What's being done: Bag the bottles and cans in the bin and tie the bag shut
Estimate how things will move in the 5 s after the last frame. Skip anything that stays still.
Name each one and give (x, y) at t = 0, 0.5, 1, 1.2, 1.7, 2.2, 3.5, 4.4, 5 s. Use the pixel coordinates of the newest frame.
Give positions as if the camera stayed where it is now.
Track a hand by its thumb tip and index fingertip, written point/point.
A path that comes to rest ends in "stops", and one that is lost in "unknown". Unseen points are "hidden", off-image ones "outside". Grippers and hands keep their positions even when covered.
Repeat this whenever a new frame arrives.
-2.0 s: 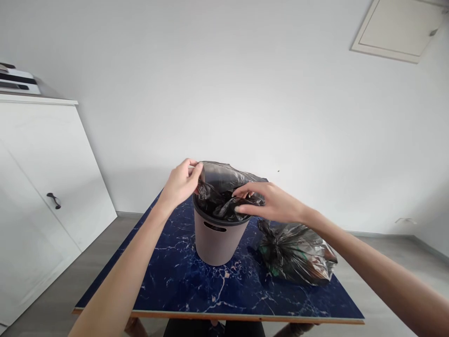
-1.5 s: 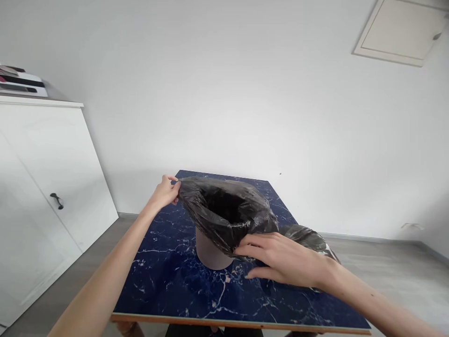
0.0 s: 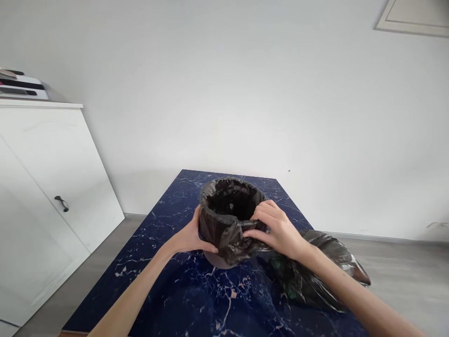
small mauve waste bin: (227, 229) (274, 205) (280, 202) stops
empty black bin liner: (232, 215) (279, 191) (286, 192) stops
left hand: (216, 250)/(204, 200) (199, 230)/(197, 222) (198, 232)/(197, 225) (198, 232)/(197, 226) (199, 233)/(198, 226) (199, 234)/(200, 228) (202, 233)/(202, 225) stops
right hand: (244, 235)/(251, 227) (279, 200)/(285, 198) unknown

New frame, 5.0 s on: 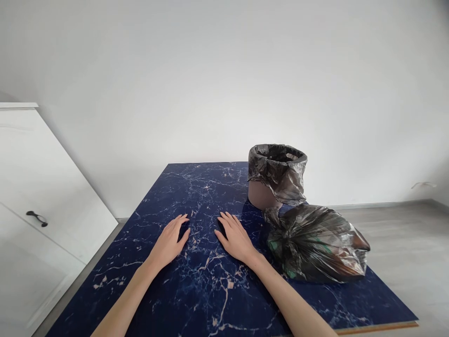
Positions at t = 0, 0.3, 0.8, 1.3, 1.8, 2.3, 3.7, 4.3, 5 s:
black bag of bottles and cans: (317, 243) (317, 243) (317, 243) (317, 243) (317, 243) (317, 243) (308, 244) (207, 220) (221, 207)

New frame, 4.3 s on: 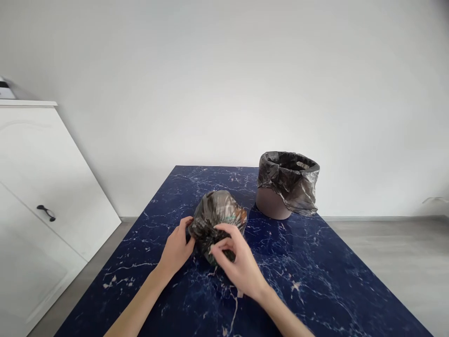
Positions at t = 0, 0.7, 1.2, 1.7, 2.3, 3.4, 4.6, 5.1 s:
black bag of bottles and cans: (218, 223) (232, 211) (234, 211) (232, 211) (234, 211) (236, 210) stops
left hand: (195, 230)/(197, 220) (206, 234)/(205, 229) (206, 235)/(207, 229) (207, 235)/(208, 230) (207, 237)/(209, 232) (209, 235)/(211, 233) (250, 204)/(252, 205) (251, 204)/(253, 205)
right hand: (216, 246)/(214, 229) (248, 208)/(247, 208) (263, 208)/(262, 207) (249, 205)/(248, 201) (262, 207)/(261, 203) (255, 207)/(255, 200) (261, 212)/(261, 202) (264, 210)/(263, 201)

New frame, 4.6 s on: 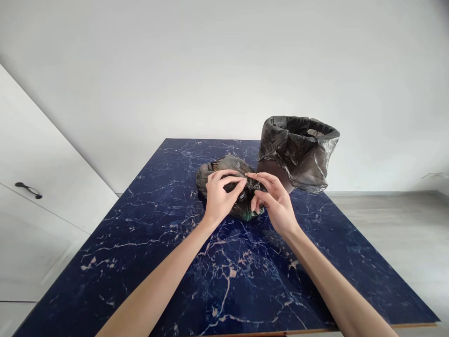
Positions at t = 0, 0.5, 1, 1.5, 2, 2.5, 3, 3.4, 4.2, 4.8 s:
black bag of bottles and cans: (229, 186) (229, 186) (229, 187) (229, 186) (229, 187) (230, 187) (229, 188) (224, 188) (215, 204) (205, 237)
left hand: (244, 181)/(246, 182) (245, 181)/(247, 182) (245, 181)/(247, 184) (246, 180)/(249, 178) (245, 182)/(249, 183) (240, 184)/(244, 184) (241, 207)/(240, 197) (219, 204)/(225, 200) (178, 211)/(174, 197) (117, 240)/(120, 220)
right hand: (256, 190)/(257, 178) (260, 188)/(260, 176) (259, 189)/(259, 177) (258, 189)/(258, 178) (257, 189)/(258, 177) (258, 195)/(253, 188) (252, 200)/(253, 200) (247, 205)/(246, 194) (254, 211)/(261, 215) (250, 276)/(255, 283)

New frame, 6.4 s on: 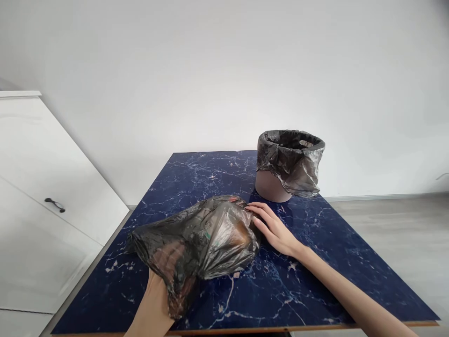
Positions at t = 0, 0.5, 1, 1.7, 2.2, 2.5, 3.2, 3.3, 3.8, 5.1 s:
black bag of bottles and cans: (207, 242) (226, 236) (223, 233) (226, 238) (227, 241) (226, 243) (228, 242) (228, 241) (226, 250) (229, 245)
clear plastic bottle with teal cap: hidden hidden hidden hidden hidden hidden hidden hidden (235, 257) (78, 204)
left hand: (185, 276)/(186, 247) (226, 250)/(219, 218) (203, 251)/(205, 230) (187, 268)/(193, 247) (197, 278)/(197, 256) (183, 297)/(184, 280) (201, 265)/(205, 257) (202, 263)/(208, 252) (194, 264)/(204, 243) (13, 188)/(34, 181)
right hand: (255, 220)/(246, 210) (268, 226)/(266, 218) (285, 220)/(283, 220) (297, 229)/(296, 227) (298, 229)/(297, 228) stops

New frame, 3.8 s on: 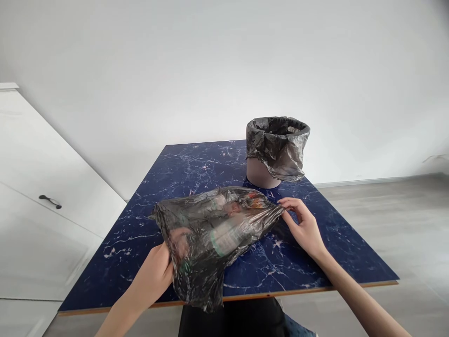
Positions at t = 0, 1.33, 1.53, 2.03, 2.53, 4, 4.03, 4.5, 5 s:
black bag of bottles and cans: (214, 234) (218, 230) (219, 235) (219, 241) (217, 241) (218, 237) (219, 237) (222, 239) (224, 240)
clear plastic bottle with teal cap: (221, 240) (62, 196) (124, 183) (136, 183) (132, 181) stops
clear plastic bottle with teal cap: hidden hidden hidden (205, 211) (205, 211) (203, 209) (202, 210) (104, 224) (116, 201)
left hand: (183, 248)/(193, 229) outside/(13, 175) (112, 158)/(111, 159) (137, 170)/(126, 162) (167, 252)/(179, 238) (187, 218)/(190, 211) (186, 218)/(189, 211) (74, 212)/(76, 210) (106, 175)/(101, 184)

